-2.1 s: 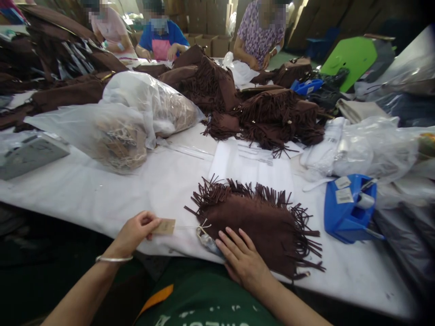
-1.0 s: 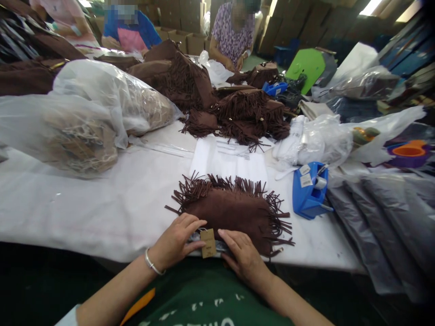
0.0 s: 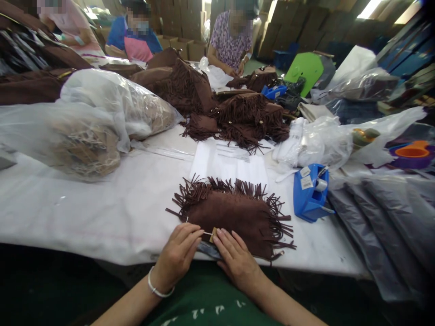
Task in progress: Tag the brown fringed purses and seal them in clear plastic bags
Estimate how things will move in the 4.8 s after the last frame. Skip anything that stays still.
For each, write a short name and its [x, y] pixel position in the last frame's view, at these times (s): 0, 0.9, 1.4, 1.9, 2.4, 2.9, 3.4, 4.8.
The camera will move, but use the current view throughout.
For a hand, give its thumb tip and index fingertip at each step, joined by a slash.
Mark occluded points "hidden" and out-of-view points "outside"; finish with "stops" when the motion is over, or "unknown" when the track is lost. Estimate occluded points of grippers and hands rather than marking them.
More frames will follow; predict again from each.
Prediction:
brown fringed purse: [231, 217] [225, 216] [242, 218] [238, 212] [241, 214] [245, 213] [230, 214] [236, 208]
left hand: [197, 241]/[203, 232] [192, 201]/[195, 197] [219, 231]/[228, 216] [249, 255]/[258, 240] [246, 241]/[255, 243] [255, 246]/[262, 242] [191, 206]/[191, 199] [211, 230]/[226, 216]
right hand: [225, 257]/[215, 239] [222, 246]/[206, 230] [226, 260]/[214, 245] [286, 268]/[271, 261] [286, 263]/[272, 259] [290, 212]/[265, 205] [257, 234]/[252, 217] [262, 256]/[247, 237]

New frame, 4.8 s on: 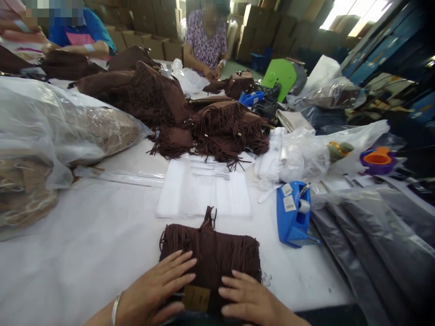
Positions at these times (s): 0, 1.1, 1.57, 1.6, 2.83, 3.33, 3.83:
brown fringed purse: [211, 263] [206, 268] [209, 272] [208, 271] [208, 265] stops
clear plastic bag: [205, 188] [205, 188] [205, 188] [205, 188] [171, 193] [177, 190] [183, 187]
left hand: [177, 305]/[196, 282] [178, 245]/[185, 237] [175, 261]/[183, 255] [175, 262]/[183, 255] [173, 199]/[165, 208] unknown
right hand: outside/[224, 313] [198, 299]/[187, 265] [214, 248]/[199, 233] [212, 237]/[198, 223] [176, 218]/[175, 200] unknown

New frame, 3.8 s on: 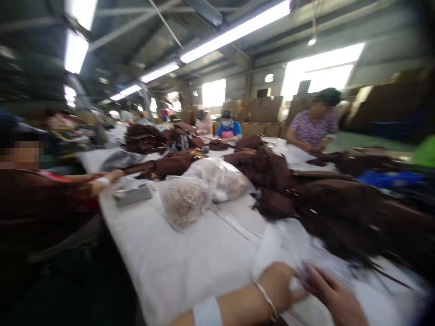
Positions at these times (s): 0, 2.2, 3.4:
clear plastic bag: [289, 258] [253, 209] [352, 325]
left hand: [307, 296]/[302, 292] [241, 215]/[240, 212] [313, 287]/[314, 295]

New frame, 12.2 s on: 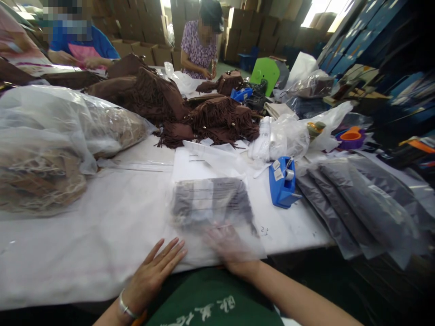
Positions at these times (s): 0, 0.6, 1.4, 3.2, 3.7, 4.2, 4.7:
brown fringed purse: [211, 202] [211, 202] [211, 202] [198, 211] [199, 212] [200, 214] [201, 216]
clear plastic bag: [213, 220] [215, 222] [211, 224] [201, 210] [199, 213] [198, 216] [196, 219]
small white paper sheet: [202, 199] [202, 199] [202, 199] [198, 193] [196, 195] [194, 196] [192, 198]
left hand: [163, 264]/[185, 253] [167, 243]/[185, 228] [149, 265]/[181, 248] [207, 219]/[201, 217] unknown
right hand: [219, 249]/[206, 238] [184, 286]/[174, 264] [252, 273]/[235, 244] [287, 191]/[295, 189] [307, 192]/[294, 195] [307, 193]/[302, 188] [282, 206]/[293, 188]

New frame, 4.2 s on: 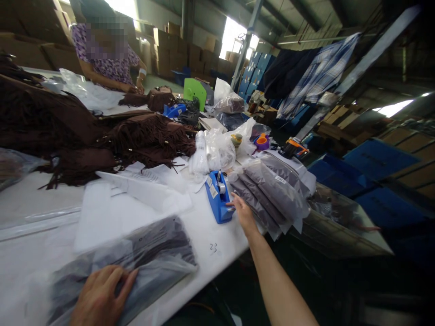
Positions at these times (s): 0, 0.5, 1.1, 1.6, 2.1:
brown fringed purse: [121, 276] [119, 280] [115, 284] [115, 287] [113, 288]
clear plastic bag: [118, 284] [114, 292] [112, 295] [114, 295] [119, 290]
small white paper sheet: [101, 261] [96, 266] [95, 267] [87, 281] hidden
right hand: [236, 202]/[233, 198] [214, 227]/[221, 204] [148, 261]/[139, 231] [147, 247]/[142, 240] [83, 310]/[93, 288]

